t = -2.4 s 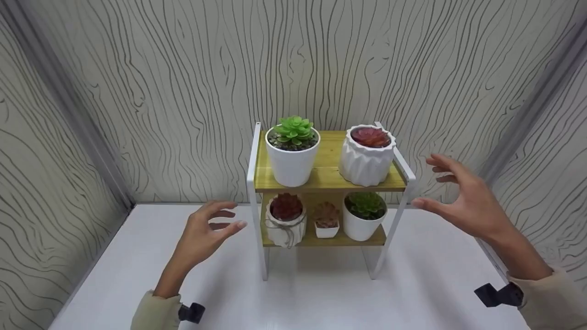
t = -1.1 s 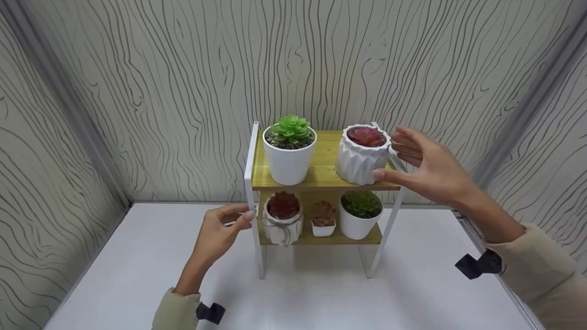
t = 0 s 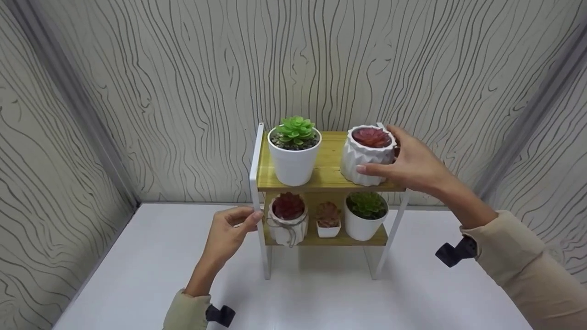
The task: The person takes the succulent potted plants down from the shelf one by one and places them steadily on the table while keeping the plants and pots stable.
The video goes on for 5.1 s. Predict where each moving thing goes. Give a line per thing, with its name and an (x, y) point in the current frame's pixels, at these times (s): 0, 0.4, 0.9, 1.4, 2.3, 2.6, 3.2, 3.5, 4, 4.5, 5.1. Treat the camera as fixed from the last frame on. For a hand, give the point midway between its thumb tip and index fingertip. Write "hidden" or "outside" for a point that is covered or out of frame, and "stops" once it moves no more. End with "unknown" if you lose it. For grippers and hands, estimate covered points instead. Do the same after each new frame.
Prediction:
red succulent in white faceted pot: (369, 156) (368, 155) (367, 156) (367, 155) (367, 155) (368, 154) (375, 151) (381, 150) (385, 154) (384, 157) (386, 165)
right hand: (373, 157) (372, 156) (371, 158) (370, 158) (371, 158) (371, 156) (378, 154) (384, 154) (387, 158) (388, 162) (389, 170)

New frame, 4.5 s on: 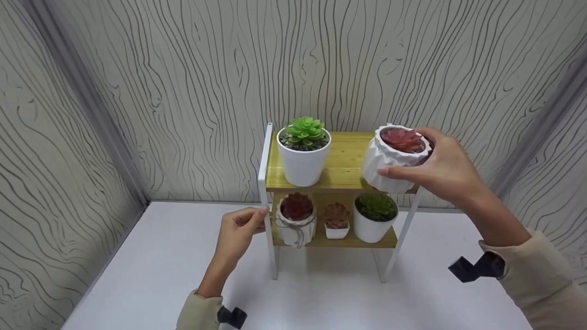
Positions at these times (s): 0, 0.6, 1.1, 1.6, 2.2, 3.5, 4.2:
red succulent in white faceted pot: (395, 159) (397, 167) (402, 177) (409, 185) (419, 201) (437, 232) (451, 235)
right hand: (399, 164) (400, 171) (406, 180) (412, 190) (424, 205) (439, 237) (455, 238)

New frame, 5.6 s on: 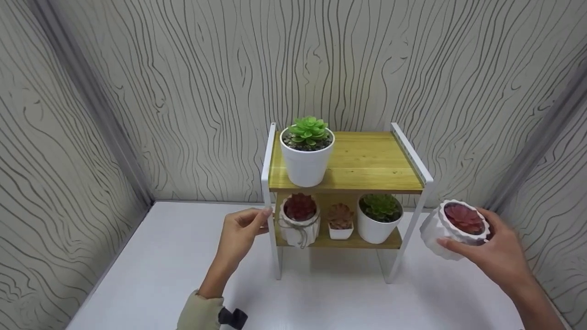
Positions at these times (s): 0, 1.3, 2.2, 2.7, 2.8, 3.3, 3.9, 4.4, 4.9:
red succulent in white faceted pot: (455, 229) (440, 230) (432, 235) (426, 237) (424, 238) (420, 240) stops
right hand: (461, 232) (445, 234) (438, 240) (432, 242) stops

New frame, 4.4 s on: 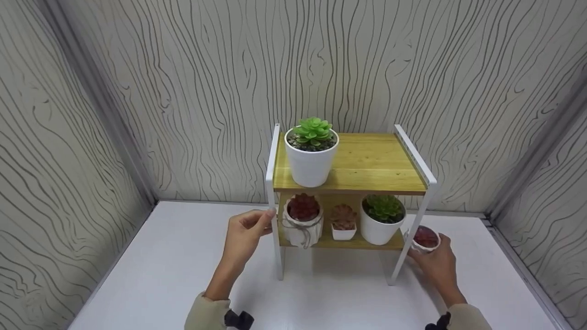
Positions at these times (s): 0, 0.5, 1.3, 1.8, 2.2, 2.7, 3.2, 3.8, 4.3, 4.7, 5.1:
left hand: (283, 221) (283, 222) (281, 221) (278, 217) (272, 213) (266, 208) (266, 204) (267, 186) (282, 169) (289, 159) (295, 155)
right hand: (428, 248) (431, 247) (436, 240) (432, 236) (436, 232) (432, 228) (428, 225) (421, 226) stops

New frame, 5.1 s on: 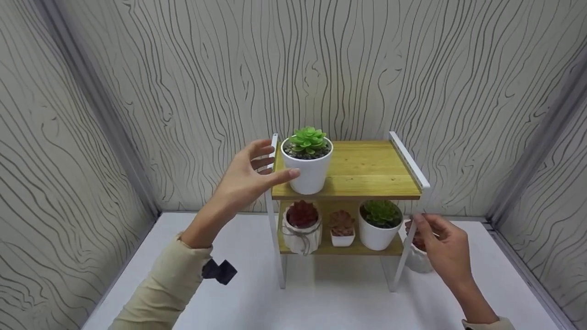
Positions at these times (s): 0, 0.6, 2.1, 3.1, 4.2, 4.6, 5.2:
left hand: (291, 163) (300, 162) (326, 171) (324, 171) (322, 169) stops

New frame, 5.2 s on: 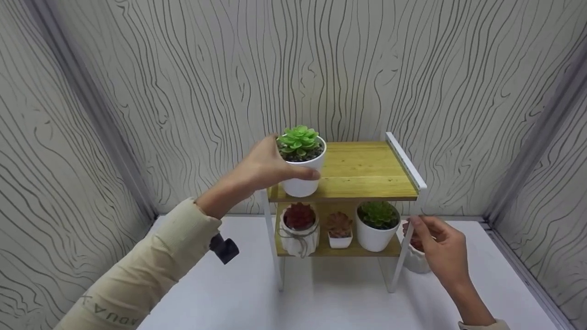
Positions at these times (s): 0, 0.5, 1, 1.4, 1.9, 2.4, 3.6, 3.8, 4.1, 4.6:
bright green succulent in smooth white pot: (301, 161) (301, 165) (304, 170) (306, 181) (308, 193) (310, 210) (307, 241) (305, 246) (302, 254) (297, 263)
left hand: (314, 171) (311, 171) (313, 176) (316, 186) (320, 200) (322, 218) (320, 251) (319, 253) (316, 263) (312, 273)

